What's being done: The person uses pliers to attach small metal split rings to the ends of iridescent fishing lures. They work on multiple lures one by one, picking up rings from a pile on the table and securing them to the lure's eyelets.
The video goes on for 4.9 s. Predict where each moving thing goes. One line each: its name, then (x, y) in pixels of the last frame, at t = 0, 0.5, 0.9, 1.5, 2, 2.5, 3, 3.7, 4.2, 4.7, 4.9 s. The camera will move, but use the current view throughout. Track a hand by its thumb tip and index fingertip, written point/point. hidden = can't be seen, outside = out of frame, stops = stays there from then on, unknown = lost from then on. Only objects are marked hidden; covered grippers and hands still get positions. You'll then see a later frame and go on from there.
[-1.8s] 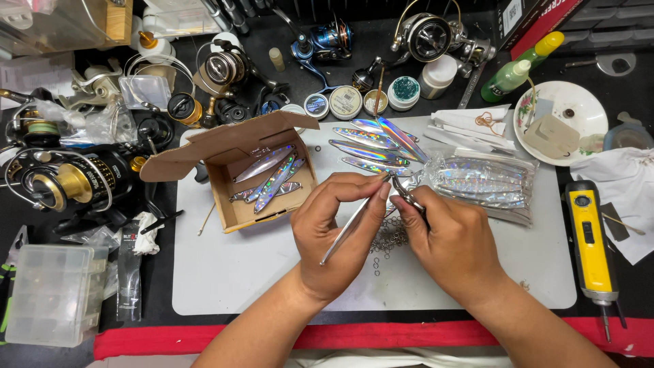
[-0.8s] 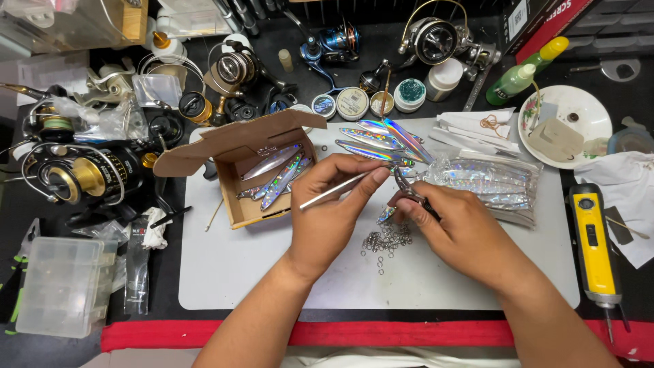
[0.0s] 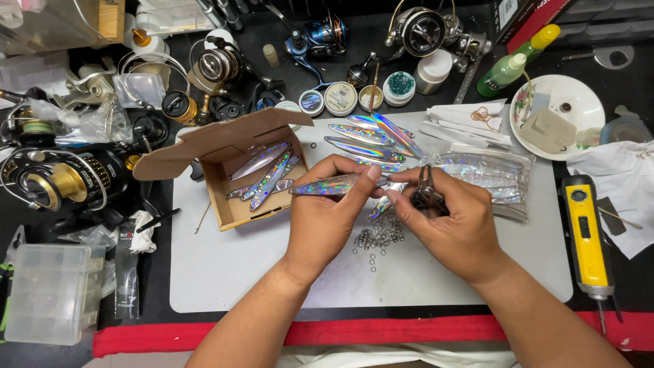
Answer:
black-handled split ring pliers: (426, 191) (432, 192) (451, 180) (451, 178) (443, 194) (434, 147) (448, 142) (445, 148) (435, 152) (431, 154) (423, 172)
iridescent fishing lure: (335, 186) (339, 190) (348, 178) (355, 168) (352, 168) (368, 188) (386, 209) (375, 187) (372, 188) (356, 181) (328, 173)
small metal split ring: (389, 183) (394, 187) (404, 183) (404, 179) (399, 184) hidden hidden hidden hidden hidden hidden
left hand: (376, 169)/(368, 177) (382, 176)/(374, 182) (374, 169)/(376, 160) (357, 154)/(369, 154) (352, 157)/(363, 154) (383, 186)/(384, 198) (390, 219)/(390, 208) (394, 196)/(389, 194) (402, 193)/(401, 197) (398, 184)/(394, 182) (367, 166)/(371, 160)
right hand: (392, 197)/(397, 178) (397, 193)/(400, 187) (405, 187)/(409, 182) (405, 185)/(409, 180) (404, 190)/(407, 182) (432, 160)/(415, 145) (442, 155)/(428, 134) (438, 150)/(423, 153) (430, 156)/(417, 166) (425, 162)/(414, 169) (417, 179)/(404, 166)

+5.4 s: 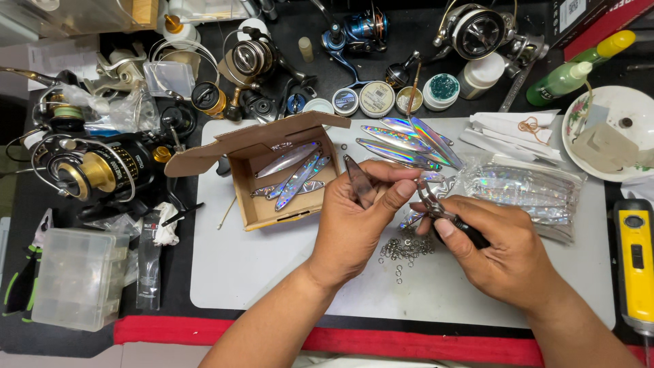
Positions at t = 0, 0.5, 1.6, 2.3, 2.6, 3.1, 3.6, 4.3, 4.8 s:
black-handled split ring pliers: (437, 210) (438, 210) (438, 216) (438, 222) (438, 228) (454, 201) (446, 198) stops
iridescent fishing lure: (362, 186) (364, 187) (364, 188) (366, 197) (368, 197) (381, 194) (383, 205) stops
small metal split ring: (418, 182) (422, 184) (424, 189) (424, 202) (424, 204) (437, 178) (431, 182) (428, 179) (426, 180)
left hand: (409, 185)/(410, 175) (414, 189)/(413, 181) (415, 194)/(414, 186) (416, 200)/(418, 194) (416, 202)/(419, 198) (405, 187)/(418, 185) (402, 198)/(419, 184) (399, 199)/(416, 183) (398, 197)/(408, 186)
right hand: (441, 227)/(422, 212) (444, 226)/(428, 213) (439, 228)/(423, 240) (426, 234)/(439, 252) (425, 237)/(437, 261) (440, 208)/(450, 222) (436, 204)/(436, 191) (434, 201)/(436, 188) (435, 200)/(445, 197)

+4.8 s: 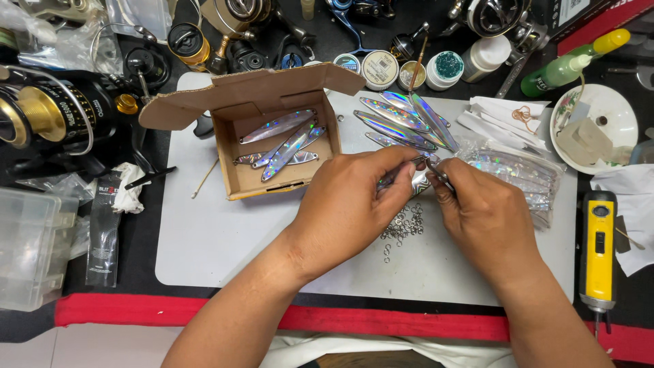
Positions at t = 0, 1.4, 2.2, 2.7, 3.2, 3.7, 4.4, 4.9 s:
black-handled split ring pliers: (440, 177) (457, 220) (444, 199) (447, 203) (447, 205) (433, 189) (456, 218) (439, 189)
iridescent fishing lure: (386, 181) (399, 190) (396, 182) (396, 185) (397, 188) hidden hidden hidden
small metal split ring: (426, 159) (446, 191) (438, 171) (440, 178) (439, 181) (425, 165) (442, 195) (430, 166)
left hand: (410, 170)/(418, 161) (447, 186)/(446, 201) (446, 174)/(431, 189) (441, 180)/(437, 187) (444, 181)/(452, 193) (426, 169)/(423, 166) (438, 195)/(443, 206) (433, 174)/(438, 172)
right hand: (434, 180)/(443, 178) (453, 237)/(401, 247) (436, 212)/(438, 243) (442, 218)/(425, 245) (444, 213)/(437, 257) (426, 200)/(433, 208) (458, 236)/(452, 262) (437, 198)/(432, 202)

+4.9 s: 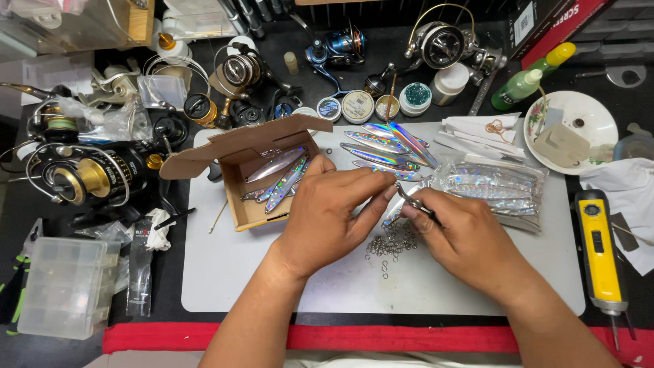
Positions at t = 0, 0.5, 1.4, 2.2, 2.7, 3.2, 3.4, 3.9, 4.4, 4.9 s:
black-handled split ring pliers: (414, 203) (429, 246) (413, 198) (450, 175) (448, 182) (445, 183) (448, 183) (447, 191) (445, 201) (480, 194)
iridescent fishing lure: hidden hidden hidden (377, 195) (376, 173) (375, 172) (375, 172) (374, 170) (382, 174) (390, 172)
small metal split ring: (396, 184) (410, 227) (399, 178) hidden hidden hidden hidden hidden hidden hidden
left hand: (392, 191)/(397, 189) (410, 228)/(421, 235) (392, 185)/(397, 180) (368, 161)/(370, 158) (339, 150)/(335, 149) (338, 151)/(333, 153) (336, 152)/(333, 152) (334, 150)/(329, 150) (348, 157)/(342, 155) (344, 148)/(338, 152)
right hand: (411, 211)/(411, 216) (428, 252)/(441, 301) (411, 212)/(413, 202) (440, 180)/(416, 194) (433, 194)/(415, 193) (411, 205)/(413, 195) (415, 202)/(415, 192) (414, 198)/(417, 192) (423, 192)/(432, 203) (437, 186)/(444, 193)

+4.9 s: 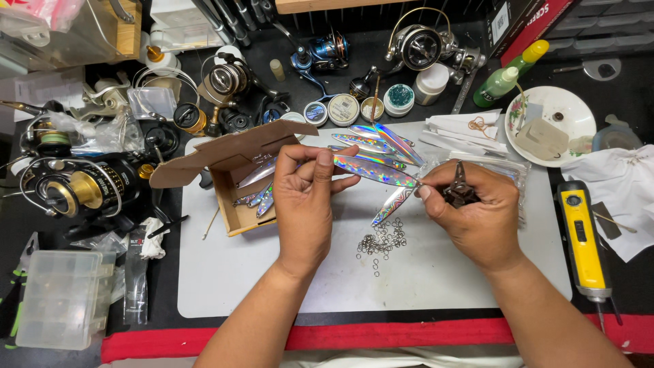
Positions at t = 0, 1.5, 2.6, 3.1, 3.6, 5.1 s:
black-handled split ring pliers: (459, 188) (408, 170) (443, 155) (457, 142) (465, 133) (397, 192)
iridescent fishing lure: (372, 171) hidden (274, 210) stops
small metal split ring: hidden hidden hidden hidden (380, 139) (384, 164)
left hand: (326, 150)/(321, 154) (277, 175)/(281, 180) (394, 222)/(392, 219) (401, 221)/(398, 216) (379, 145)/(370, 145) (379, 171)/(372, 170)
right hand: (418, 183)/(425, 189) (402, 183)/(399, 181) (442, 160)/(423, 151) (462, 153)/(428, 140) (457, 149)/(418, 138) (395, 206)/(390, 213)

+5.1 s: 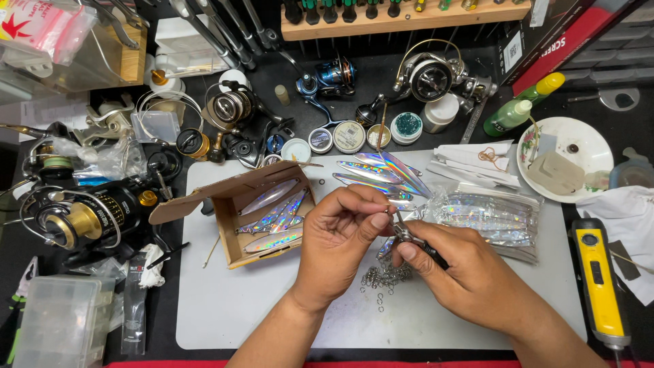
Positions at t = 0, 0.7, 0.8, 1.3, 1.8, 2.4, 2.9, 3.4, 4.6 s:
black-handled split ring pliers: (405, 235) (406, 235) (406, 237) (407, 240) (406, 240) (404, 242) (471, 196) (445, 205) (436, 207)
left hand: (385, 217)/(379, 216) (385, 222)/(378, 220) (387, 224)/(380, 220) (388, 226)/(386, 223) (388, 229)/(383, 225) (385, 222)/(380, 221) (402, 221)/(404, 218) (399, 207)/(405, 204) (396, 209)/(398, 207)
right hand: (402, 252)/(396, 256) (403, 251)/(393, 261) (402, 252)/(396, 268) (399, 259)/(396, 272) (399, 258)/(392, 267) (395, 255)/(407, 278) (448, 199)/(451, 227) (426, 204)/(433, 239) (421, 210)/(430, 243)

